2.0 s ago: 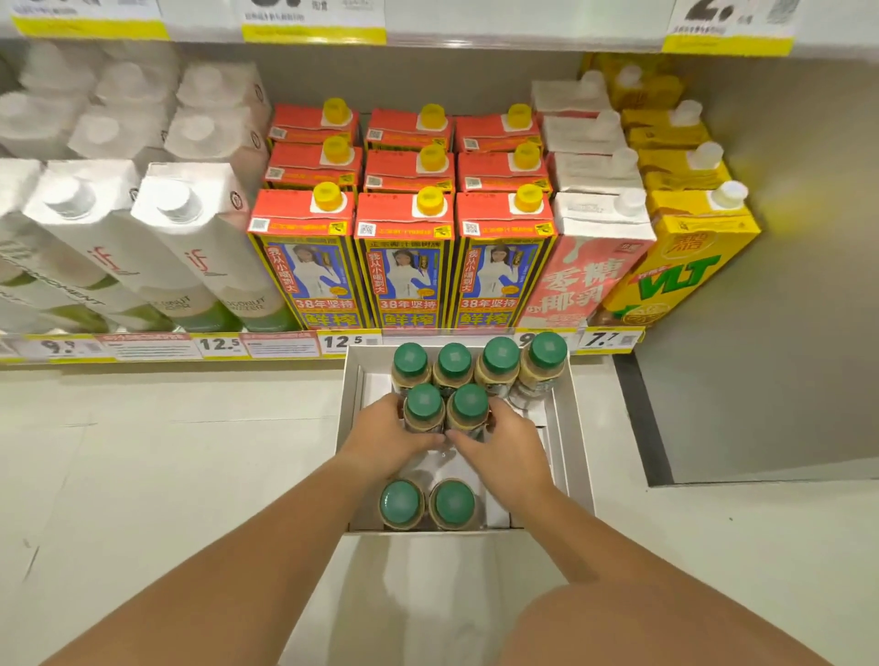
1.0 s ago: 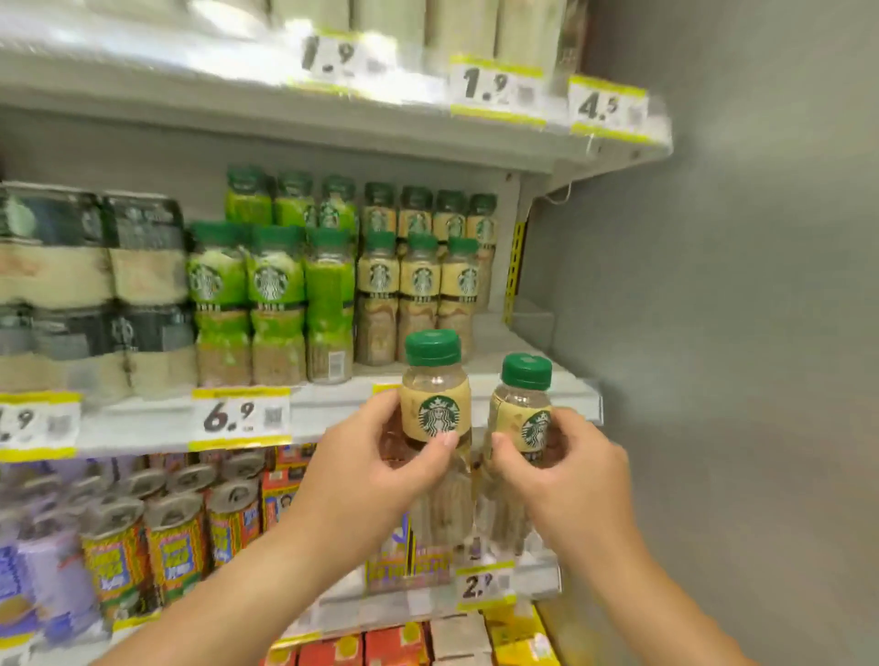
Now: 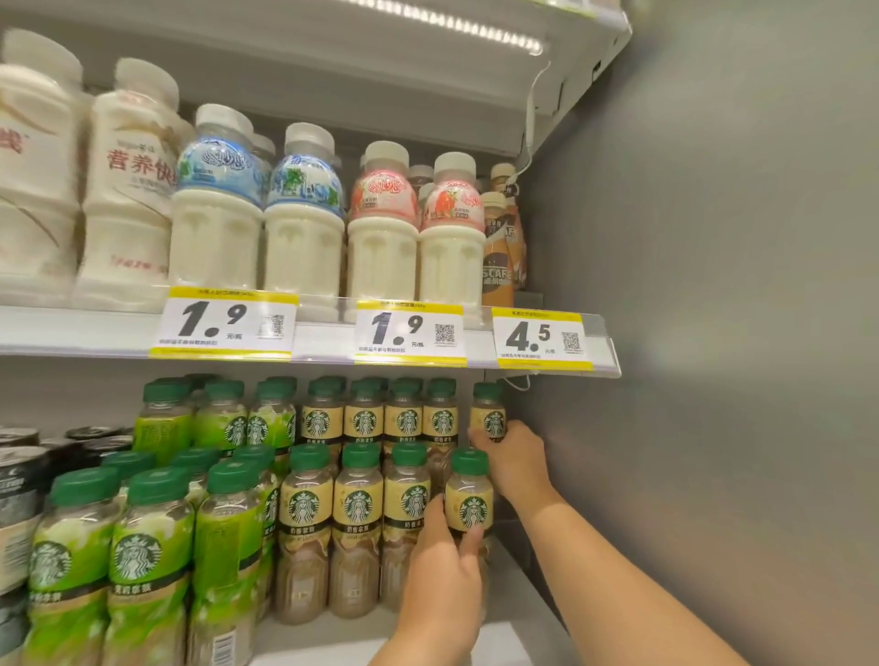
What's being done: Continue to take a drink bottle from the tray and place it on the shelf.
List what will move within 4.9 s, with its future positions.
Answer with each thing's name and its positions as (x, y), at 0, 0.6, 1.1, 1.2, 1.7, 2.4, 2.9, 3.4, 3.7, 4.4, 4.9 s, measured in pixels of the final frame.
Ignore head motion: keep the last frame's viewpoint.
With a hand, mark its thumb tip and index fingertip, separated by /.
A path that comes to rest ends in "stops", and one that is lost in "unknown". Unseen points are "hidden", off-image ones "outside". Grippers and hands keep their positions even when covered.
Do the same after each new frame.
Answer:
left hand: (470, 519)/(437, 485) (483, 559)/(438, 568) (449, 562)/(439, 565) (475, 557)/(444, 567) (474, 563)/(442, 572) outside/(398, 566) outside unknown
right hand: (471, 428)/(487, 437) (487, 479)/(485, 490) (468, 473)/(475, 479) (470, 474)/(477, 481) (468, 477)/(480, 484) (490, 551)/(509, 511) outside unknown

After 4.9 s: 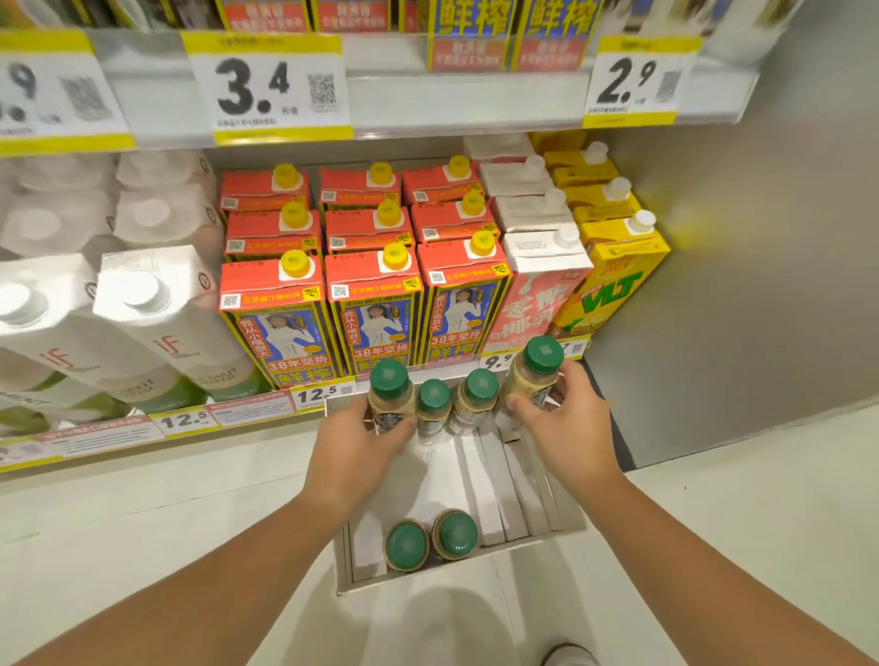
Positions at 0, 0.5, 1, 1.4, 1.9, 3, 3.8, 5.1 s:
green-capped Starbucks coffee bottle: (391, 400) (444, 122) hidden hidden hidden hidden hidden hidden
green-capped Starbucks coffee bottle: (529, 383) (718, 96) hidden hidden hidden outside hidden hidden
left hand: (412, 419)/(398, 417) (530, 104)/(462, 50) unknown
right hand: (509, 396)/(532, 371) (726, 67)/outside unknown

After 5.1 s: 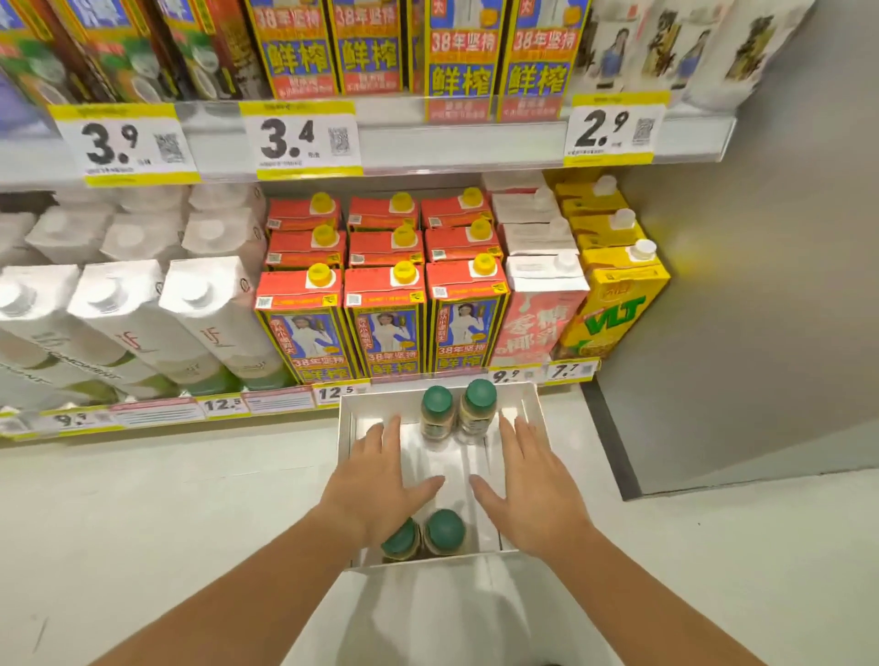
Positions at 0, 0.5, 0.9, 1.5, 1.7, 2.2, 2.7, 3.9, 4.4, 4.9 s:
green-capped Starbucks coffee bottle: (437, 416) (437, 405) (441, 339) hidden hidden hidden hidden outside outside outside
green-capped Starbucks coffee bottle: (475, 411) (475, 402) (508, 348) outside hidden hidden outside outside outside outside
left hand: (441, 472)/(392, 411) (459, 432)/(446, 407) (463, 370)/(447, 364) unknown
right hand: (473, 471)/(504, 415) (458, 428)/(468, 406) (485, 367)/(501, 359) unknown

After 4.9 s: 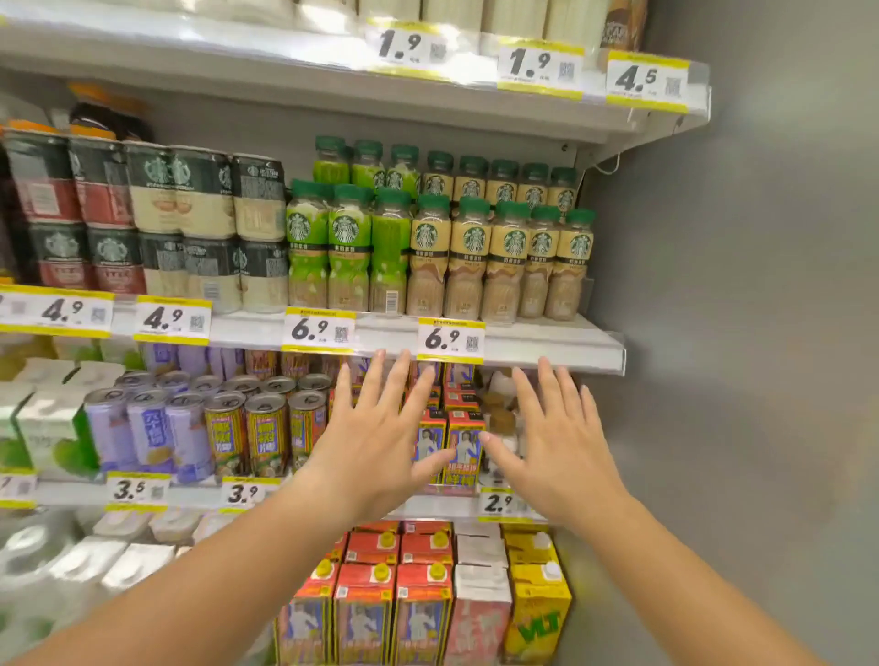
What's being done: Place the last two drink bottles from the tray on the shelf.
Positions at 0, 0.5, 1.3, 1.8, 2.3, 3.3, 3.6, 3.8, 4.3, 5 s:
green-capped Starbucks coffee bottle: outside outside outside outside (404, 593) (563, 221) (560, 229) (569, 236) (556, 236) (548, 258)
green-capped Starbucks coffee bottle: outside outside outside outside (449, 603) (608, 220) (605, 255) (603, 254) (602, 250) (586, 260)
left hand: (455, 446)/(426, 366) outside/(365, 651) outside outside (412, 611)/(423, 551) (579, 245)/(545, 198) (576, 250)/(540, 215) (578, 259)/(543, 225) (586, 270)/(536, 242) (559, 300)/(526, 322)
right hand: (484, 430)/(518, 367) outside/(465, 632) outside outside (457, 618)/(456, 557) (592, 237)/(603, 222) (591, 270)/(597, 255) (587, 270)/(595, 255) (592, 269)/(597, 255) (566, 320)/(575, 297)

